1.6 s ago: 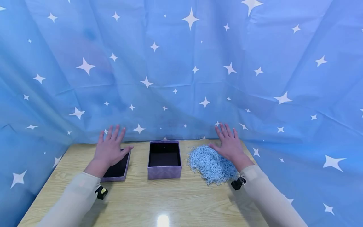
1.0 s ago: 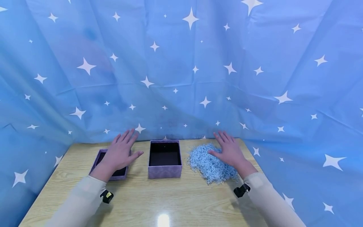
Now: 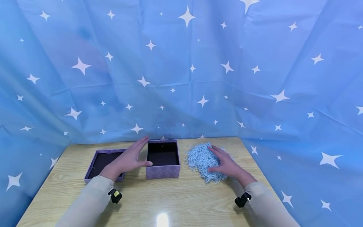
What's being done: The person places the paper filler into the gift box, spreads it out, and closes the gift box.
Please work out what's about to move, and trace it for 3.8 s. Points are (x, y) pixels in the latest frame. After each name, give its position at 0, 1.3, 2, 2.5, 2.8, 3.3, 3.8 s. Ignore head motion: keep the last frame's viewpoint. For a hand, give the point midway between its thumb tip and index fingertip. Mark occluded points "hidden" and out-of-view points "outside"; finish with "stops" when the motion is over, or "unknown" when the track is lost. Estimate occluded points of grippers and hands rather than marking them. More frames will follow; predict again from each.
light blue shredded paper filler: (208, 162) (205, 159) (208, 153) (207, 149) (207, 147) (203, 144) (194, 141)
right hand: (212, 158) (213, 155) (217, 148) (218, 145) (218, 142) (214, 139) (206, 136)

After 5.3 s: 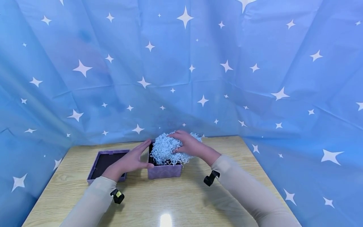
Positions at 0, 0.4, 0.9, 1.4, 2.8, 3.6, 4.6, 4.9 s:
light blue shredded paper filler: (171, 149) (167, 153) (163, 154) (161, 156) (166, 154) (165, 154) (162, 156) (159, 157)
right hand: (174, 145) (167, 152) (161, 152) (160, 155) (177, 146) (176, 147) (162, 154) (164, 157)

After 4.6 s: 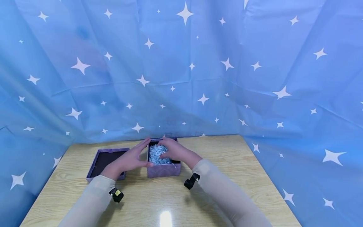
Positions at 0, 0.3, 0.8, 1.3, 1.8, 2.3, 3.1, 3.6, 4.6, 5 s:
right hand: (162, 152) (164, 156) (165, 152) (165, 154) (164, 156) (164, 152) (159, 157) (159, 154) (156, 157) (155, 156)

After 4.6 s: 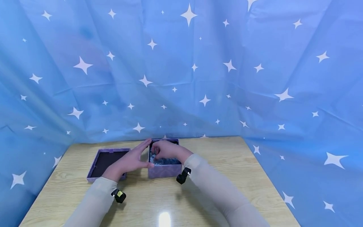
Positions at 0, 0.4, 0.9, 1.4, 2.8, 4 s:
right hand: (157, 157) (156, 156) (160, 155) (166, 158) (160, 161) (167, 157)

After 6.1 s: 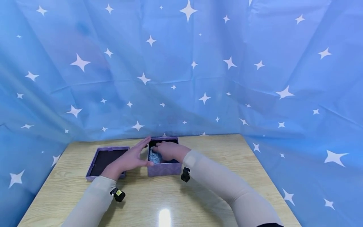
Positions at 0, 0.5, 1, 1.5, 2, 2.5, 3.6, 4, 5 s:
right hand: (159, 155) (158, 163) (159, 161) (158, 159) (167, 156) (166, 159) (165, 159) (164, 157) (160, 160)

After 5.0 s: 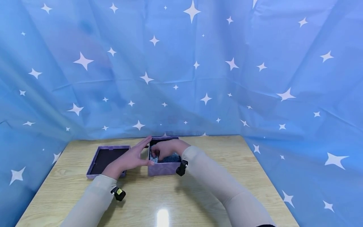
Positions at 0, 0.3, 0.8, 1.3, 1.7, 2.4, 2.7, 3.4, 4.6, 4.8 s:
light blue shredded paper filler: (165, 158) (166, 158) (165, 158) (164, 157) (163, 156) (162, 156) (161, 156) (159, 154) (163, 159) (161, 155)
right hand: (161, 159) (161, 161) (161, 159) (163, 158) (168, 158) (170, 157) (169, 159) (161, 157) (160, 158) (158, 160)

